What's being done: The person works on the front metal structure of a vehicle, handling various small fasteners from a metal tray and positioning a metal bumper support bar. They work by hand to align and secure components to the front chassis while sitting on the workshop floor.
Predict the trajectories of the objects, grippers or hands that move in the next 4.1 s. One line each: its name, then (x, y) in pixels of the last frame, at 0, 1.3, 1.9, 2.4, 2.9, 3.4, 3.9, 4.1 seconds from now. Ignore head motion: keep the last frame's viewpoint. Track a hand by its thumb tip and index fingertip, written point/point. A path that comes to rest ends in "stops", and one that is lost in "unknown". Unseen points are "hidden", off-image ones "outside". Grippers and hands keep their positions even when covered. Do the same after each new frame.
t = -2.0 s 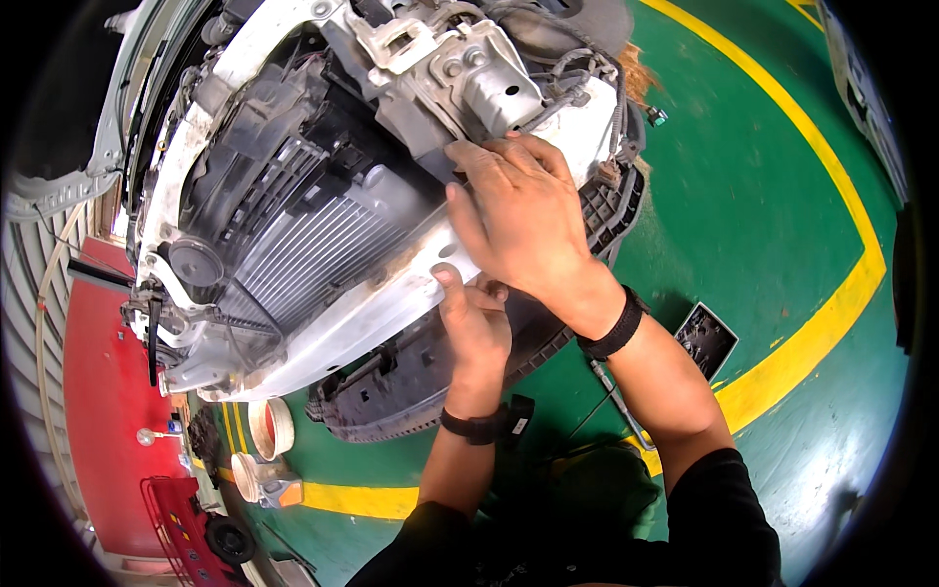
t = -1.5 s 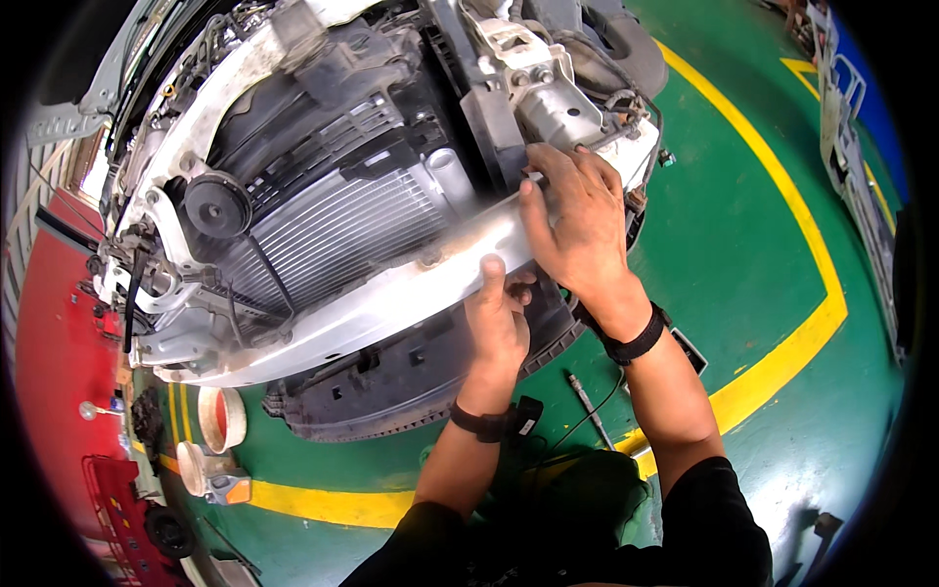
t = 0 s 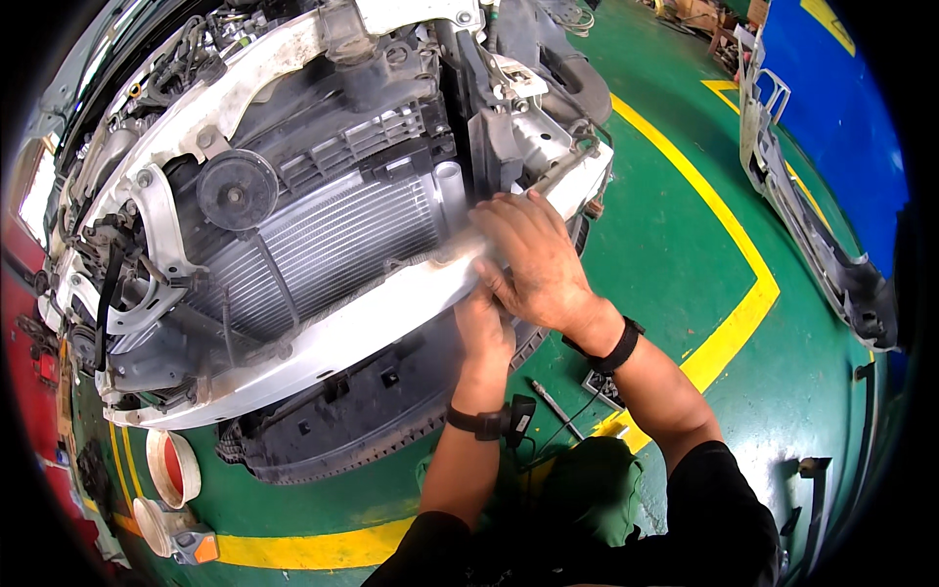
white metal bumper support bar: (389, 313) (352, 329) (352, 333) (345, 335) (341, 342) (367, 321) stops
left hand: (478, 260)/(480, 244) (492, 270)/(503, 258) (494, 264)/(510, 257) (500, 269)/(508, 268) (495, 273)/(506, 274) (481, 268)/(491, 267) (473, 266)/(485, 242) (475, 267)/(487, 243)
right hand: (483, 265)/(482, 215) (486, 260)/(487, 212) (478, 251)/(486, 210) (471, 244)/(482, 212) (470, 250)/(479, 215) (470, 254)/(481, 213) stops

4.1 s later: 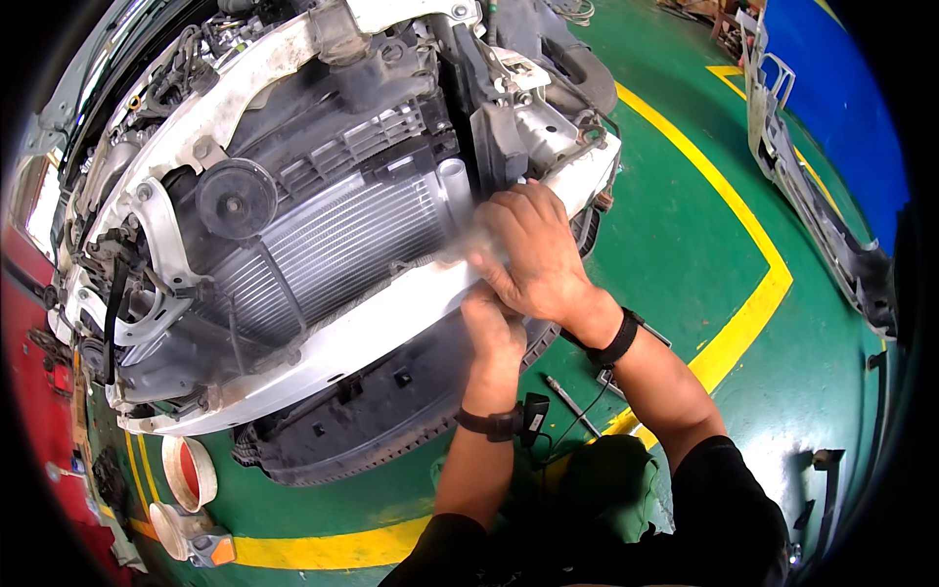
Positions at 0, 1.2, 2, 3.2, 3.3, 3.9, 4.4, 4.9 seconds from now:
white metal bumper support bar: (381, 320) (382, 317) (389, 313) (387, 316) (387, 316) (388, 309) (420, 274) (424, 248)
left hand: (484, 264)/(495, 239) (477, 261)/(490, 230) (476, 259)/(488, 229) (505, 266)/(503, 256) (505, 271)/(502, 261) (501, 270)/(495, 255) (475, 266)/(481, 257) (458, 267)/(460, 257)

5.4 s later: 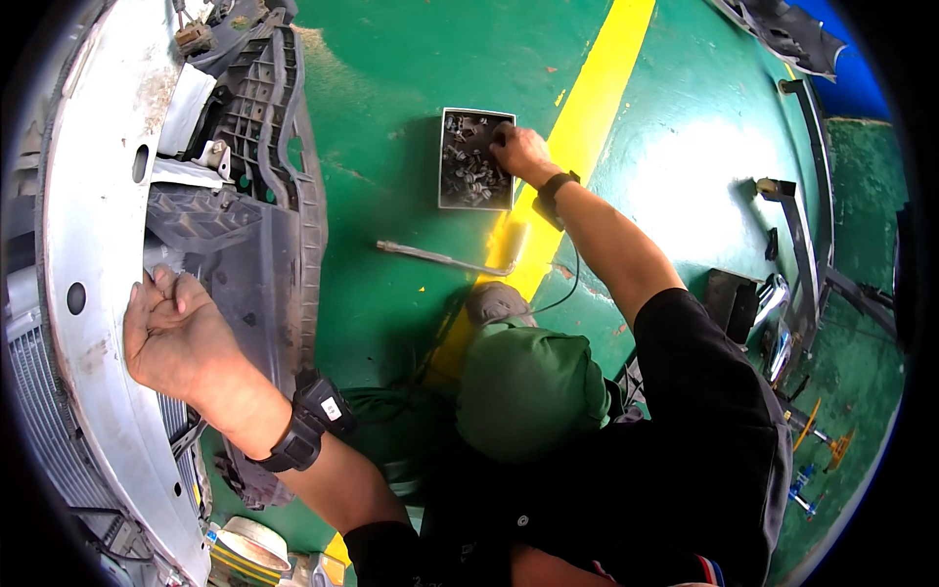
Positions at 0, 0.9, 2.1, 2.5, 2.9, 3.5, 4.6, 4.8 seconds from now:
white metal bumper support bar: (97, 323) (144, 383) (148, 396) (149, 390) (148, 389) (135, 375) (98, 340) (95, 346)
left hand: (138, 292)/(141, 286) (166, 264)/(165, 261) (162, 270)/(165, 269) (165, 267)/(164, 264) (164, 270)/(163, 266) (154, 284)/(144, 270) (139, 291)/(139, 270) (131, 298)/(129, 251)
right hand: (495, 147)/(496, 135) (485, 178)/(488, 158) (489, 184)/(486, 162) (487, 183)/(489, 170) (488, 184)/(486, 167) (483, 187)/(482, 175) (464, 172)/(469, 153) (469, 164)/(472, 150)

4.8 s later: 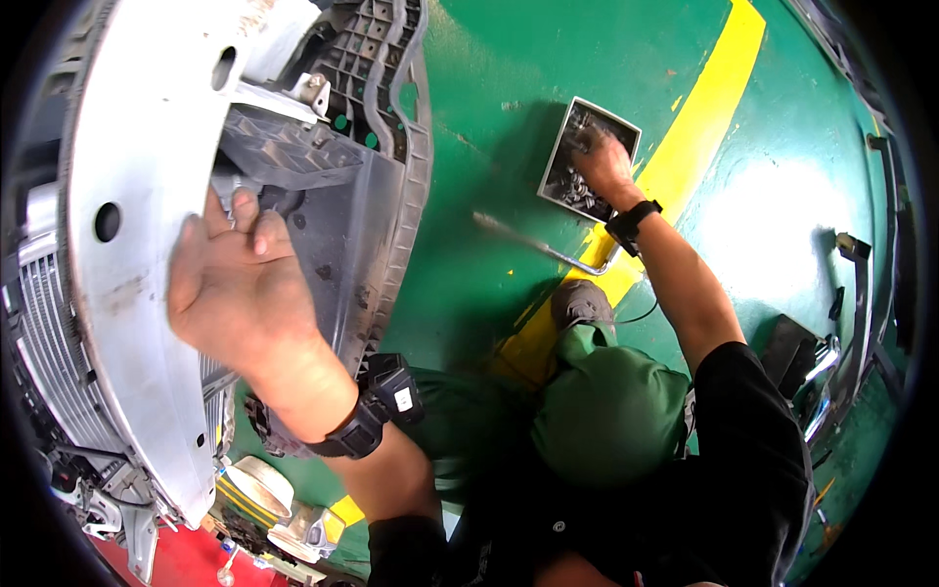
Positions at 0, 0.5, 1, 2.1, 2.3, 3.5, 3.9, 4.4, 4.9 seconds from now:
white metal bumper support bar: (129, 279) (104, 161) (98, 125) (158, 288) (174, 337) (187, 362) (189, 355) (184, 360) (172, 359)
silver bolt: hidden (569, 122) (378, 34) hidden hidden hidden hidden hidden hidden
left hand: (185, 229)/(191, 175) (140, 277)/(185, 183) (126, 253)/(184, 176) (157, 253)/(206, 175) (181, 204)/(237, 172) (191, 220)/(253, 178) (198, 215)/(264, 172) (192, 227)/(255, 181) (180, 240)/(247, 191)
right hand: (579, 152)/(583, 137) (574, 125)/(580, 124) (402, 70)/(392, 57) unknown

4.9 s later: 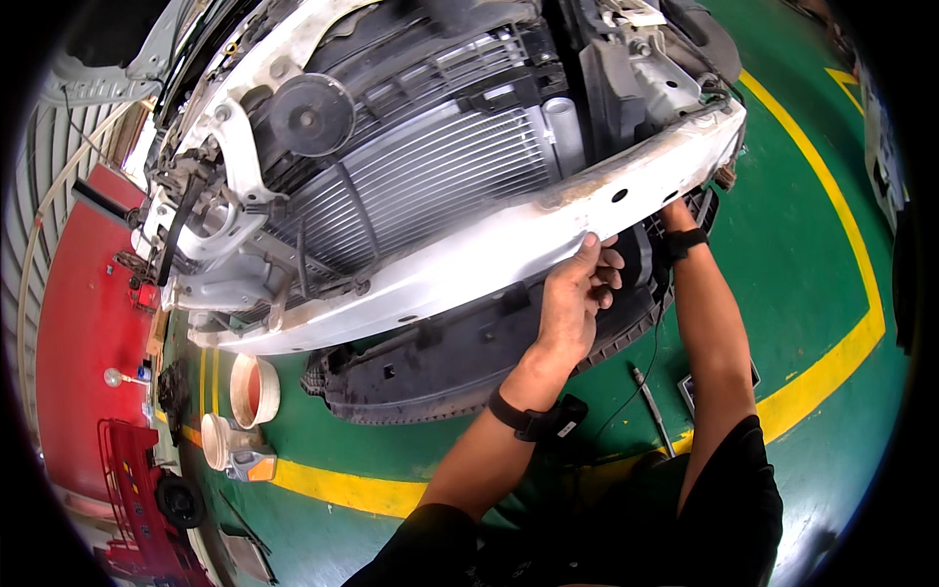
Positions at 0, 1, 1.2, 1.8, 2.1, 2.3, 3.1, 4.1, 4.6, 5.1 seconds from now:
white metal bumper support bar: (469, 261) (484, 254) (481, 253) (479, 252) (484, 253) (487, 251) (461, 266) (479, 259) (479, 253) (481, 246)
left hand: (588, 231)/(616, 246) (583, 233)/(611, 246) (584, 234)/(606, 244) (579, 239)/(578, 225) (584, 238)/(581, 224) (585, 238)/(582, 225) (598, 238)/(598, 233) (589, 241)/(586, 235) (583, 243)/(579, 229) (576, 239)/(572, 222)

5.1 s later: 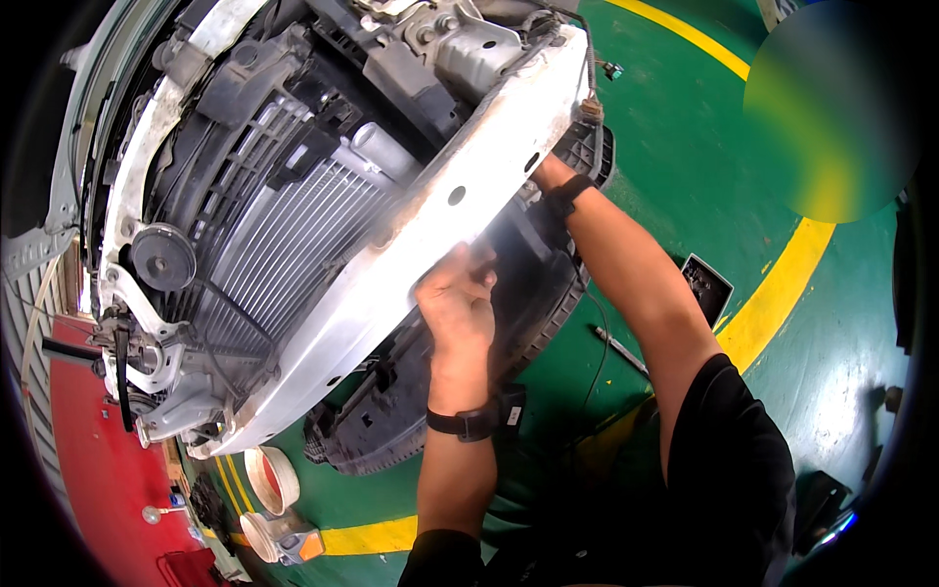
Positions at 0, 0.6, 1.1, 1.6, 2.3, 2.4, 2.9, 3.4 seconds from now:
white metal bumper support bar: (370, 288) (374, 283) (372, 281) (388, 249) (392, 217) (392, 217) (431, 183) (438, 134)
left hand: (458, 243)/(454, 225) (457, 243)/(454, 224) (455, 242)/(452, 225) (439, 237)/(456, 218) (425, 245)/(441, 220) (422, 249)/(438, 222) (432, 242)/(448, 229) (422, 224)/(459, 227)

